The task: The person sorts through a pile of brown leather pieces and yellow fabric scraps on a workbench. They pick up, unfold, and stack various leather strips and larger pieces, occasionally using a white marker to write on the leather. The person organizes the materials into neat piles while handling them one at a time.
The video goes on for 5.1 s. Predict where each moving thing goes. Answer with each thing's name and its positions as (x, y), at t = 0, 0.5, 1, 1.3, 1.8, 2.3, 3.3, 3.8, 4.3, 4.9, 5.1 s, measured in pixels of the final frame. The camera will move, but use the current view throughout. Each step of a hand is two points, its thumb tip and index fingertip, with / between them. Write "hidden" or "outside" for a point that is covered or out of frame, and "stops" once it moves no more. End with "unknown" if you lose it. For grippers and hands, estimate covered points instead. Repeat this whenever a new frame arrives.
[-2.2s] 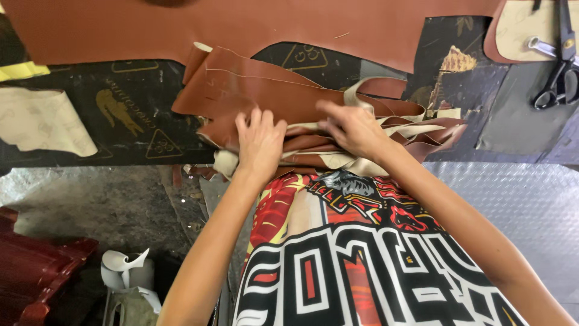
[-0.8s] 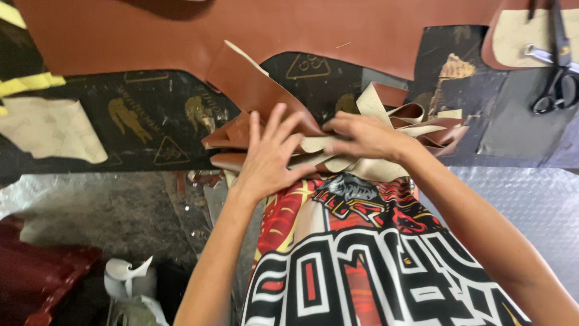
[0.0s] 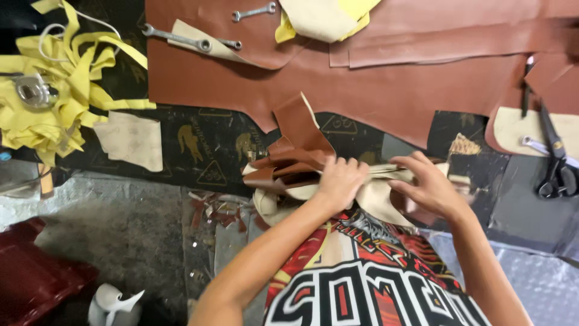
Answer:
bundle of brown leather pieces with beige backs: (335, 177) (332, 42) outside outside (302, 26) stops
long curved brown leather panels with beige backs: (131, 139) (131, 139) (131, 139) (131, 139) (131, 139) (300, 162) (368, 163) (365, 156) (367, 127) (396, 136) (408, 145)
narrow brown leather strip: hidden (371, 180) (365, 185) (412, 94) outside stops
white marker: hidden (402, 177) hidden hidden hidden (377, 166) (440, 172) (461, 175) (493, 153) (528, 188) hidden
left hand: (353, 180)/(358, 170) (308, 15)/outside outside outside (179, 159)/(153, 158) (249, 144)/(253, 133) (278, 132)/(280, 132) (292, 140)/(278, 113) (280, 106)/(271, 91) (466, 184)/(497, 166) (543, 159)/(543, 142)
right hand: (390, 187)/(390, 164) (383, 180)/(391, 155) (366, 194)/(365, 186) (424, 100)/(428, 91) (402, 60)/(397, 35) (383, 166)/(367, 130) (450, 167)/(445, 160) (448, 171)/(453, 162) (477, 148)/(480, 146) (499, 183)/(505, 173) (504, 191)/(527, 136)

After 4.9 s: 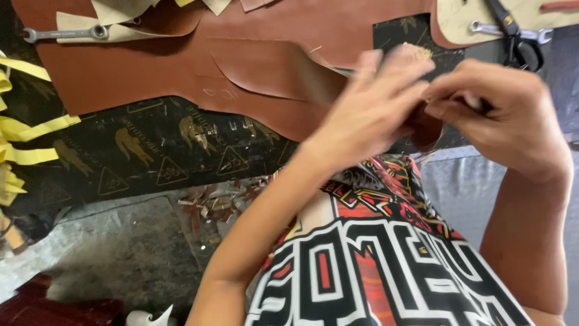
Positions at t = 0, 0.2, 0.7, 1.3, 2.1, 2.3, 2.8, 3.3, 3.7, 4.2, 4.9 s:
long curved brown leather panels with beige backs: (303, 86) (302, 96) (294, 107) (368, 149) outside outside outside stops
white marker: (470, 100) hidden hidden hidden hidden hidden hidden (464, 184) hidden hidden (544, 185)
left hand: (403, 116)/(425, 86) (456, 64)/(454, 42) (174, 59)/(157, 51) (323, 150)/(320, 133) (405, 158)/(412, 146) (403, 160)/(409, 150) (379, 159)/(384, 150) (366, 140)/(371, 132) (316, 147)/(313, 128) (260, 158)/(255, 146) (347, 91)/(357, 81)
right hand: (440, 103)/(443, 90) (435, 114)/(451, 38) (396, 120)/(394, 110) (396, 143)/(397, 129) outside outside outside (467, 173)/(470, 166) (508, 167)/(523, 151) (473, 168)/(473, 154) (536, 179)/(532, 171)

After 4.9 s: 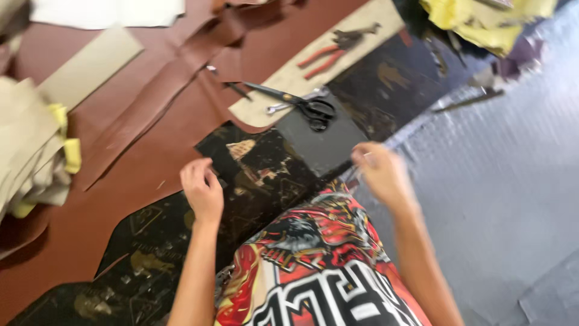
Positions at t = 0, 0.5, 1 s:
white marker: (367, 158) (342, 110) hidden
left hand: (208, 172)/(210, 162) (243, 155)/(234, 144) (230, 141)/(206, 144)
right hand: (359, 158)/(358, 152) (339, 112)/(338, 111) (318, 112)/(310, 92)

